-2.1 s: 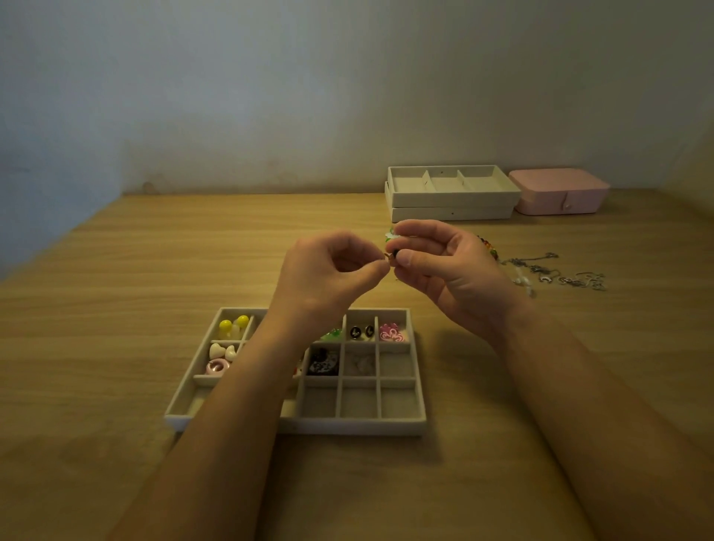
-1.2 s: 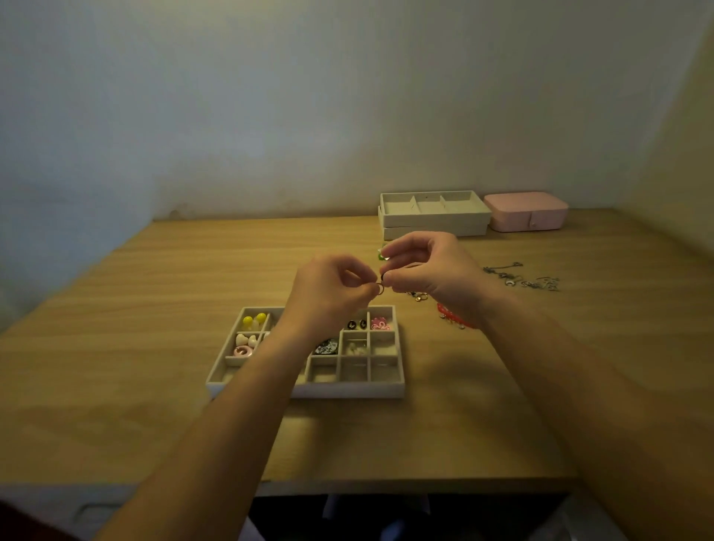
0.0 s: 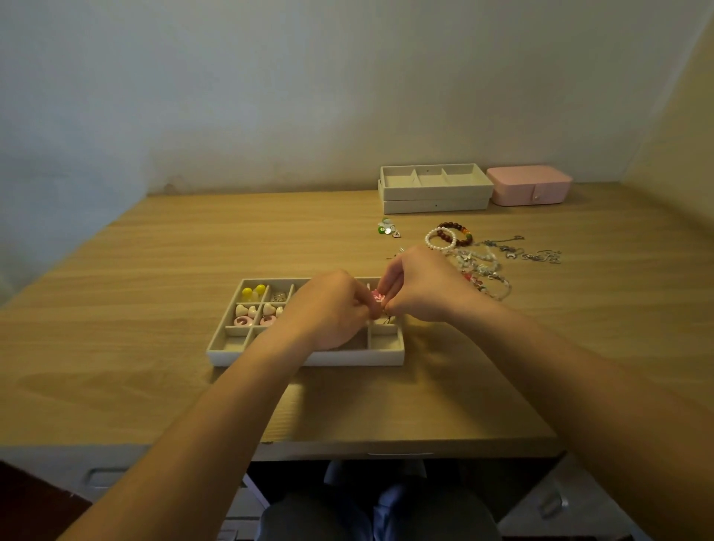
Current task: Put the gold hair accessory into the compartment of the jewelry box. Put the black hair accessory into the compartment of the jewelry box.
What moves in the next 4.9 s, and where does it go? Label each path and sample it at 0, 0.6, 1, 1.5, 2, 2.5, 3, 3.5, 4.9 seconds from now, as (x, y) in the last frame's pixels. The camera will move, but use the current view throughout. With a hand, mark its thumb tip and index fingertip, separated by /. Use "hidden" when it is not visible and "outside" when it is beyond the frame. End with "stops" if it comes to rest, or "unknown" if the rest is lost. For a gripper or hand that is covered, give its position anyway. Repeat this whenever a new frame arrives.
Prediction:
left hand: (371, 301)/(384, 312) (363, 300)/(383, 308) (362, 301)/(382, 307) (361, 306)/(384, 315) (360, 314)/(391, 317) (358, 302)/(384, 308) (365, 297)/(387, 304) (372, 253)/(386, 253) (402, 237)/(400, 233)
right hand: (383, 312)/(376, 298) (388, 307)/(383, 290) (387, 315)/(379, 299) (382, 312)/(376, 299) (379, 313)/(374, 301) (392, 287)/(383, 280) (414, 274)/(409, 267) (435, 248)/(424, 243) (416, 229)/(410, 229)

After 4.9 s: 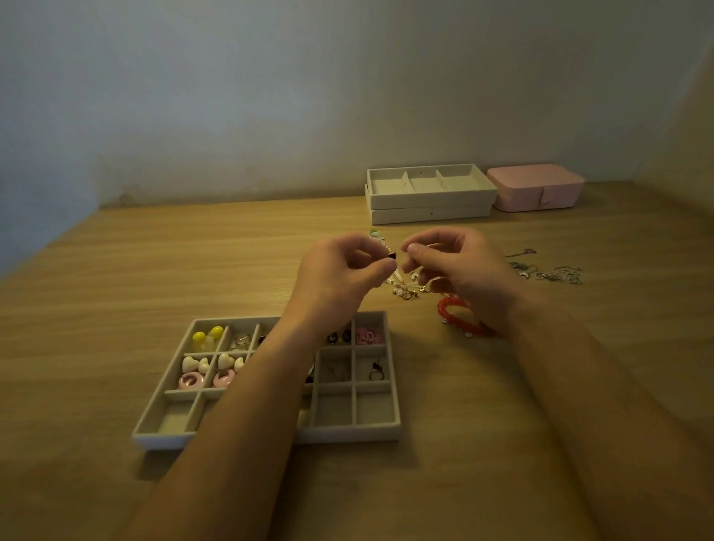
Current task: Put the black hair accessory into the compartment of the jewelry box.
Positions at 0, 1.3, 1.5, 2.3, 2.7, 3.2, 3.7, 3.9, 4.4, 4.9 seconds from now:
gold hoop accessory with black stone: hidden (417, 306) (414, 310) (396, 258) (393, 248) (351, 292) (361, 335) (368, 355) (366, 371) (367, 373)
black diamond-shaped accessory: (392, 257) (368, 299) stops
left hand: (393, 263)/(392, 258) (359, 274)/(364, 274) (368, 270)/(371, 272) (387, 260)/(391, 257) (392, 253)/(386, 248) (355, 283)/(351, 277) (361, 330)/(362, 326) (371, 343)/(371, 340) (365, 359)/(373, 353) (373, 355)/(378, 347)
right hand: (411, 251)/(403, 251) (414, 299)/(406, 295) (412, 302)/(405, 297) (398, 258)/(397, 254) (397, 236)/(393, 238) (354, 289)/(354, 276) (369, 340)/(370, 300) (373, 356)/(377, 313) (373, 364)/(361, 343) (378, 341)/(379, 319)

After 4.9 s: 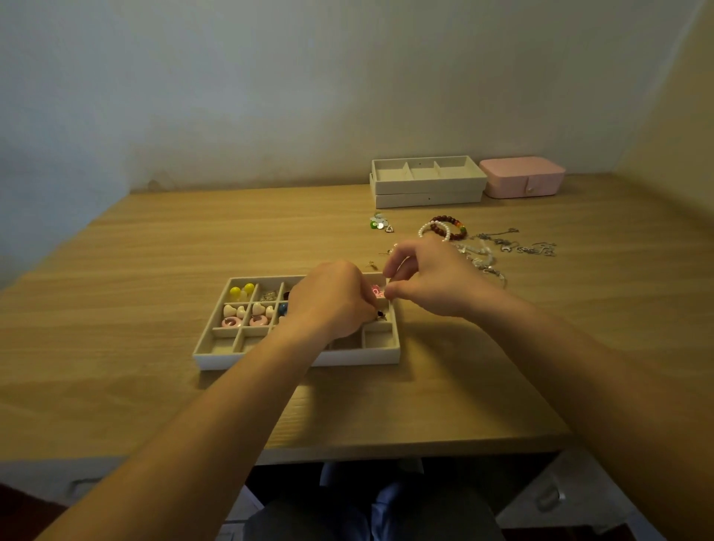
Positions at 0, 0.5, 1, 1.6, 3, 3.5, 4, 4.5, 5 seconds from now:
beige compartment jewelry tray: (303, 319) (303, 319) (303, 319) (314, 320) (406, 332) stops
gold hoop accessory with black stone: (422, 320) (474, 328) stops
black diamond-shaped accessory: (373, 264) (373, 264) (373, 264) (373, 264) (378, 240) (380, 232) (382, 235) (377, 241) (326, 340)
left hand: (377, 305)/(381, 300) (353, 297)/(379, 309) (352, 297)/(379, 302) (288, 294)/(262, 269) (376, 241)/(377, 239) (376, 238)/(379, 224) (380, 239)/(382, 222) (379, 239)/(376, 220) (304, 321)/(309, 318)
right hand: (381, 293)/(382, 276) (396, 281)/(378, 278) (390, 285)/(374, 286) (388, 298)/(387, 287) (390, 237)/(385, 234) (385, 240)/(384, 234) (385, 245)/(386, 228) (380, 243)/(377, 235) (323, 335)/(318, 330)

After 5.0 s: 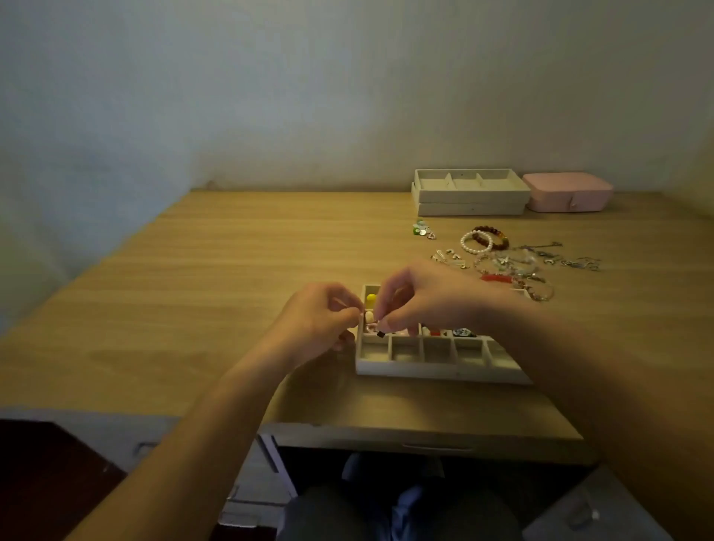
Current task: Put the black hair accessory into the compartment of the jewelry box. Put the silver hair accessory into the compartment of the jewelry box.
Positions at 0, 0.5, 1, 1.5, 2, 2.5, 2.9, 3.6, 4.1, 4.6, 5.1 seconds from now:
black diamond-shaped accessory: (380, 332) (373, 357) stops
black diamond-shaped accessory: hidden hidden hidden hidden (463, 266) (465, 267) (463, 273) (447, 233) (437, 223) (422, 226) (409, 227)
left hand: (357, 315)/(362, 313) (358, 335)/(363, 332) (357, 333)/(362, 330) (378, 280)/(387, 279) (421, 252)/(430, 247) (430, 257)/(438, 256) (425, 256)/(432, 258) (443, 235)/(445, 231) (437, 235)/(434, 228) (418, 228)/(423, 223) (417, 238)/(404, 227)
right hand: (378, 328)/(374, 323) (373, 353)/(372, 345) (374, 344)/(370, 343) (437, 264)/(437, 257) (469, 249)/(458, 245) (459, 264)/(455, 258) (459, 272)/(452, 260) (448, 237)/(441, 230) (440, 229)/(431, 223) (425, 224)/(414, 226) (419, 227)/(411, 222)

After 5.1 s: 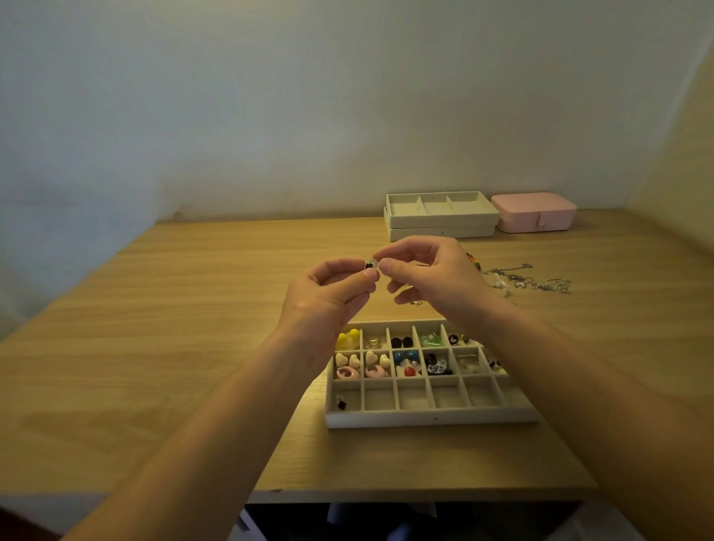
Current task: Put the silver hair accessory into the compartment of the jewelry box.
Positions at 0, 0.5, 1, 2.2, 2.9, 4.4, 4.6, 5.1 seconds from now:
black diamond-shaped accessory: (370, 264) (352, 292) (353, 378) (343, 407) (352, 405) (357, 409) stops
left hand: (379, 276)/(366, 263) (357, 302)/(356, 299) (323, 356)/(327, 350) (304, 385)/(336, 384) (302, 386)/(332, 384) (331, 325)/(345, 315) (352, 308)/(355, 305) (380, 291)/(381, 293)
right hand: (383, 263)/(374, 258) (357, 285)/(346, 277) (352, 371)/(346, 358) (349, 379)/(335, 359) (369, 375)/(346, 365) (398, 307)/(386, 301) (405, 315)/(401, 316) (431, 276)/(422, 280)

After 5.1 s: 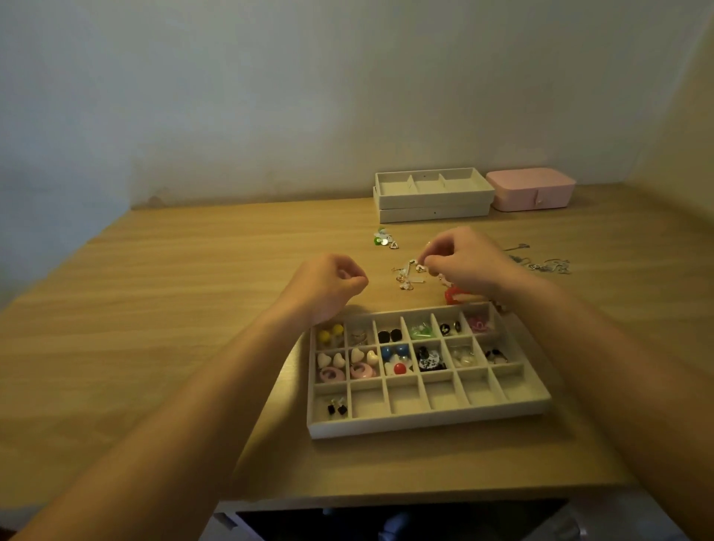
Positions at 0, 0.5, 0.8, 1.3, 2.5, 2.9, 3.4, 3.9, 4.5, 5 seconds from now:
silver accessory with pale pendant: (400, 276) (400, 276) (400, 271) (394, 244) (362, 325) (365, 380) (358, 387) (358, 390) (359, 399) (361, 403)
silver accessory with pale pendant: (406, 269) (406, 269) (406, 269) (407, 268) (383, 354) (383, 391) (377, 395) stops
left hand: (368, 276)/(370, 278) (401, 268)/(405, 262) (400, 263)/(404, 260) (390, 241)/(386, 238) (361, 321)/(362, 305) (360, 373)/(365, 363) (353, 371)/(361, 372) (352, 371)/(357, 359) (367, 364)/(373, 342) (340, 381)/(367, 385)
right hand: (423, 259)/(413, 262) (421, 252)/(410, 252) (419, 253)/(404, 247) (404, 251)/(394, 255) (379, 345)/(373, 343) (381, 386)/(369, 391) (376, 389)/(367, 393) (373, 387)/(372, 398) (380, 377)/(361, 392) (391, 391)/(370, 410)

